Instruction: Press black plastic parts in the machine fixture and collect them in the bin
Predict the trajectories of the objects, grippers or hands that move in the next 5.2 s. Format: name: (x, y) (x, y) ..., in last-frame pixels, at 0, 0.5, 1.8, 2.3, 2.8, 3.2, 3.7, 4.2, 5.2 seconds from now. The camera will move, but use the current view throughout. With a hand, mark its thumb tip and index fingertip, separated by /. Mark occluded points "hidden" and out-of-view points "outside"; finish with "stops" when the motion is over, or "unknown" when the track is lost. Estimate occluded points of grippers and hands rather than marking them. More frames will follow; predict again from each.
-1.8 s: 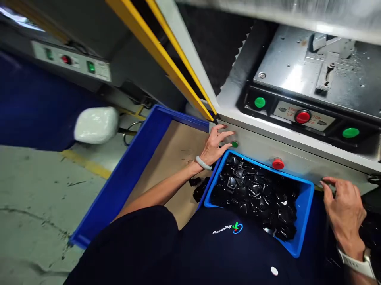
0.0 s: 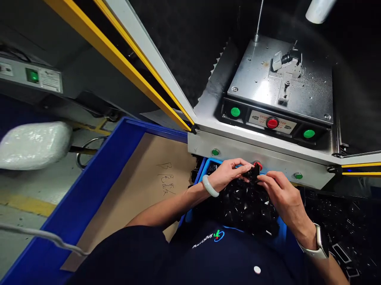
black plastic housing: (252, 172) (262, 165) (293, 58) (288, 59) stops
left hand: (254, 166)/(253, 169) (261, 161)/(262, 162) (286, 58)/(279, 47) (308, 195)/(311, 199) (299, 207)/(302, 206) (301, 204)/(300, 204) (300, 206)/(302, 206) (303, 202)/(302, 205) (240, 171)/(246, 171)
right hand: (264, 183)/(256, 176) (266, 169)/(267, 173) unknown

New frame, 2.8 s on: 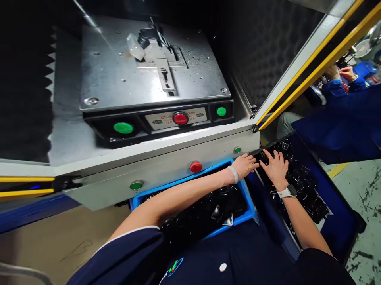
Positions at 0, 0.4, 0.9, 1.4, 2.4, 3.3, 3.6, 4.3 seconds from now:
left hand: (253, 170)/(255, 167) (252, 167)/(253, 167) (253, 169)/(255, 168) (253, 165)/(254, 167) (167, 187)/(175, 182) (136, 184)/(122, 172) (132, 186)/(113, 175) unknown
right hand: (262, 160)/(267, 151) (281, 178)/(284, 172) (294, 186)/(298, 179) (290, 172)/(293, 169) (267, 179)/(265, 177) (237, 150)/(241, 147) (237, 149)/(242, 145) (228, 180)/(231, 179)

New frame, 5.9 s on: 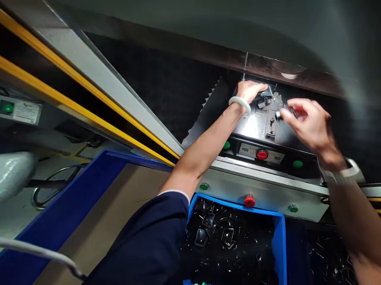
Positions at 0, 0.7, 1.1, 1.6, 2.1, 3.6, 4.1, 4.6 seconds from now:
black plastic housing: hidden (273, 100) (273, 100) (273, 100) (273, 100) (273, 100) (286, 96) hidden
black plastic housing: hidden hidden hidden (181, 196) (164, 207) hidden (262, 94) (275, 96)
right hand: (281, 108)/(287, 105) (295, 209)/(294, 206) (292, 211)/(290, 206) (253, 225)/(254, 222) (256, 231)/(255, 223) (312, 165)/(311, 155) (276, 95)/(277, 86) (322, 259)/(316, 230)

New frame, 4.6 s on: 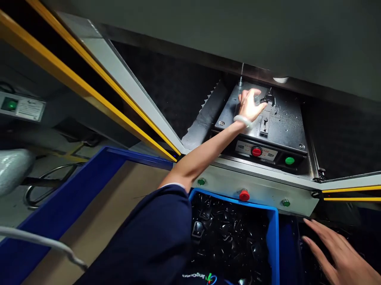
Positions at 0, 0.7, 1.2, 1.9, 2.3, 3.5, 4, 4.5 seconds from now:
black plastic housing: hidden hidden (171, 185) (172, 192) (200, 195) (252, 154) (254, 98) (266, 100)
small black plastic insert: hidden hidden hidden (249, 227) (235, 206) hidden hidden hidden
left hand: (260, 106)/(259, 97) (202, 181)/(207, 167) (172, 187)/(173, 183) (175, 195)/(172, 188) (200, 204)/(196, 192) (252, 152)/(250, 150) (255, 93)/(252, 95) (254, 111)/(252, 106)
right hand: (309, 245)/(304, 220) (287, 202)/(286, 202) (251, 238)/(250, 231) (252, 229)/(255, 231) (237, 206)/(240, 203) (255, 150)/(259, 152) (262, 97)/(273, 91) (304, 235)/(304, 216)

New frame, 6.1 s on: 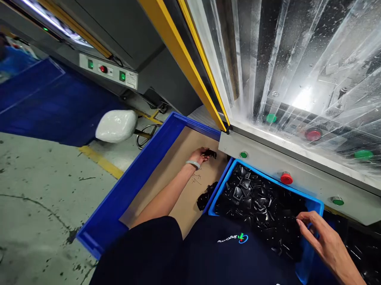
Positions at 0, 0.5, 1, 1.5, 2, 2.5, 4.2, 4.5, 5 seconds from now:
black plastic housing: (209, 154) (253, 159) (281, 165) (283, 171) (282, 169) (292, 170) (358, 55) (351, 59) (351, 59)
small black plastic insert: (295, 222) (268, 173) hidden hidden hidden hidden hidden hidden hidden
left hand: (210, 149)/(208, 150) (244, 160)/(249, 153) (280, 163)/(280, 160) (285, 166)/(283, 163) (292, 173)/(290, 167) (293, 169)/(286, 167) (367, 47)/(361, 53) (265, 142)/(267, 142) (242, 153)/(243, 144)
right hand: (297, 224)/(296, 221) (278, 174)/(276, 175) (292, 163)/(289, 166) (294, 167)/(291, 171) (297, 169)/(294, 172) (303, 187)/(299, 178) outside (343, 204)/(339, 201) (336, 202)/(338, 200)

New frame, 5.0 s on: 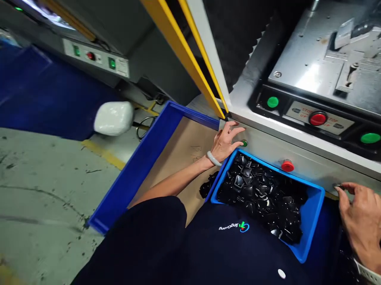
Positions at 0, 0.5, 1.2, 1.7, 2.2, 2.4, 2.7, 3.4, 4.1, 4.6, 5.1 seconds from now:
black plastic housing: (364, 28) hidden hidden hidden outside outside hidden hidden hidden hidden hidden
black plastic housing: hidden (214, 173) (273, 161) (297, 144) (348, 27) (372, 14) (375, 16) (367, 29) hidden hidden hidden
black plastic housing: hidden hidden hidden hidden hidden hidden hidden hidden (204, 191) (221, 153) (224, 150)
left hand: (241, 141)/(243, 132) (219, 175)/(216, 171) (264, 169)/(259, 161) (298, 153)/(302, 142) (345, 16)/(338, 24) outside/(367, 12) (367, 25)/(367, 19) (247, 143)/(249, 129) (213, 180)/(203, 178) (225, 157)/(219, 153) (225, 154)/(225, 151)
right hand: (336, 188)/(338, 185) (295, 191)/(296, 191) (296, 176)/(299, 172) (307, 152)/(308, 151) outside outside (380, 231)/outside (343, 186)/(344, 187) (295, 196)/(293, 195) (296, 196)/(296, 201) (294, 197)/(292, 190)

